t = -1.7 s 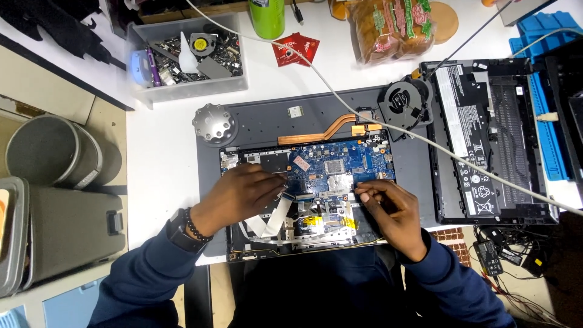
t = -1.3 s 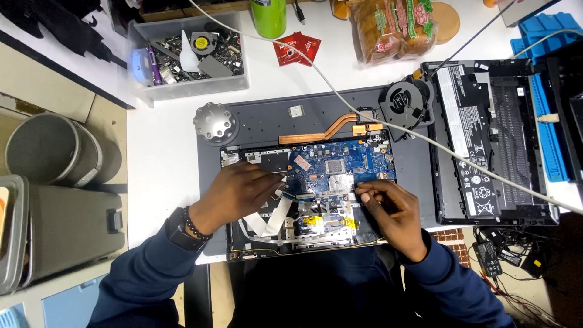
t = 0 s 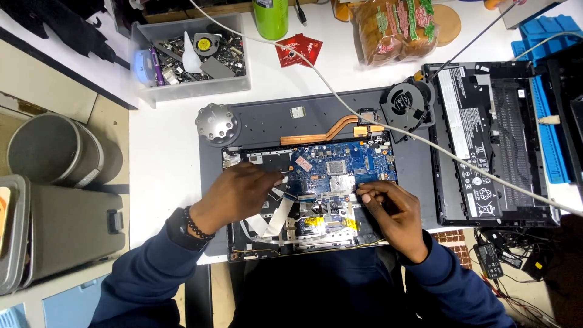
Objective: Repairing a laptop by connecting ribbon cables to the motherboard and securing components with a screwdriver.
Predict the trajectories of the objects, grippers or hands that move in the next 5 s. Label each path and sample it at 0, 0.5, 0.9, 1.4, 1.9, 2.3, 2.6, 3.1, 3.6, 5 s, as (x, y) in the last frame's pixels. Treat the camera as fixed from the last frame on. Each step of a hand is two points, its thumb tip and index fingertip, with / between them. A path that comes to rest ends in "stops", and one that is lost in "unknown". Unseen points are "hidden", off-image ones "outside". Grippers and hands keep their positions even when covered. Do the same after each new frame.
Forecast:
left hand: (269, 181)/(280, 179) (291, 198)/(295, 184) (294, 208)/(296, 190) (294, 205)/(295, 189) (289, 189)/(290, 184) (286, 180)/(292, 170) (285, 183)/(293, 173) (283, 189)/(295, 179) (282, 191)/(291, 183) (261, 165)/(261, 159)
right hand: (363, 195)/(359, 188) (363, 195)/(359, 189) (362, 195)/(359, 189) (363, 195)/(360, 189) (362, 195)/(359, 189) (362, 195)/(359, 190) (362, 196)/(358, 190) (362, 195)/(358, 189) (361, 196)/(358, 190) (411, 131)/(416, 109)

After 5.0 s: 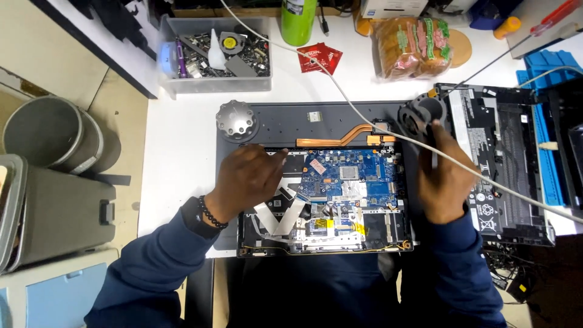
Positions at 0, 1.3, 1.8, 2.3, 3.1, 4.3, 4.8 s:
black laptop cooling fan: (414, 118) (275, 173) (274, 177) (273, 174) (277, 170) (284, 172) (283, 170)
white flat ribbon cable: (279, 224) (279, 224) (279, 224) (274, 222) (269, 201) (272, 195) (251, 193)
left hand: (282, 163)/(282, 157) (273, 202)/(275, 149) (264, 204)/(268, 155) (251, 209)/(243, 194) (295, 224)/(307, 214) (292, 201)/(295, 202) (291, 201)/(298, 198)
right hand: (427, 143)/(434, 122) (287, 193)/(285, 191) (294, 198)/(288, 195) (295, 200)/(286, 192) (301, 179)/(294, 173) (307, 180)/(297, 172) (307, 178)/(296, 171)

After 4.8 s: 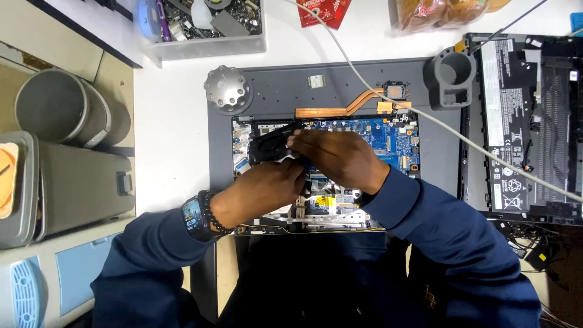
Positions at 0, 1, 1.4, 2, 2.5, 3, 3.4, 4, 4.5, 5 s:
black laptop cooling fan: (273, 145) (275, 144) (276, 146) (276, 148) (277, 150) (275, 148) (272, 154) (271, 162) (271, 157) (266, 158)
white flat ribbon cable: (248, 168) (246, 168) (247, 170) (256, 179) (258, 182) (251, 182) (224, 167) (207, 129) (212, 121) (212, 120)
left hand: (289, 176)/(297, 173) (293, 175)/(300, 176) (296, 179)/(300, 176) (309, 199)/(294, 171) (297, 196)/(294, 173) (264, 212)/(262, 173) (216, 193)/(221, 172) (251, 162)/(243, 150) (255, 164)/(245, 148) (253, 178)/(242, 165)
right hand: (301, 154)/(289, 146) (302, 154)/(289, 147) (302, 155)/(290, 147) (307, 157)/(293, 150) (308, 156)/(293, 152) (307, 161)/(292, 153) (307, 171)/(294, 163) (301, 179)/(290, 178) (294, 181)/(288, 177) (283, 179)/(279, 159)

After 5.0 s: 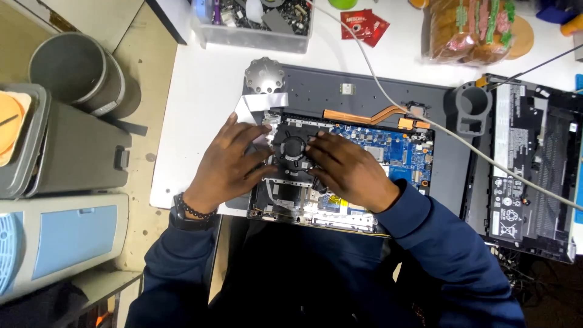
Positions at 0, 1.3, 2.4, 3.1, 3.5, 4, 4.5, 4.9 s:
black laptop cooling fan: (295, 149) (296, 149) (301, 143) (301, 143) (299, 140) stops
white flat ribbon cable: (255, 103) (268, 114) (298, 153) (291, 150) stops
left hand: (279, 166)/(272, 151) (278, 172)/(275, 163) (303, 179)/(303, 165) (309, 169)/(316, 148) (302, 171)/(315, 145) (307, 166)/(316, 144) stops
right hand: (307, 171)/(307, 151) (323, 163)/(317, 154) (333, 159)/(322, 153) (353, 143)/(342, 133) (344, 146)/(337, 142) (334, 149)/(334, 148) (334, 151)/(335, 148) (329, 151)/(328, 146)

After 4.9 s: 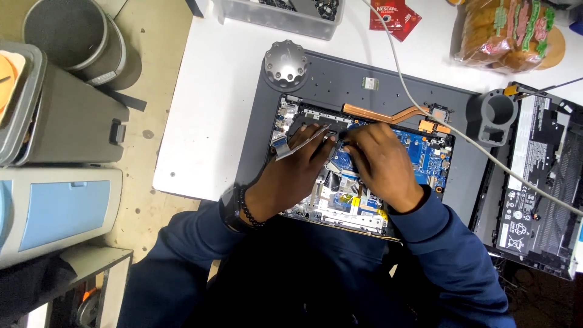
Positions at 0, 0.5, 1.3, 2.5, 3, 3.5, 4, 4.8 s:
right hand: (346, 147)/(346, 141) (347, 149)/(343, 145) (347, 144)/(346, 136) (344, 148)/(344, 146) (341, 150)/(337, 142) (345, 148)/(342, 142) (342, 149)/(340, 144) (367, 134)/(361, 132)

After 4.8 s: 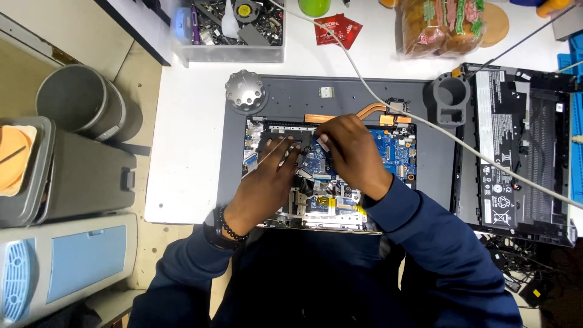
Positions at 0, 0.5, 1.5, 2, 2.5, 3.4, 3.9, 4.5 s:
right hand: (322, 136)/(317, 135) (320, 154)/(316, 153) (313, 158)/(315, 152) stops

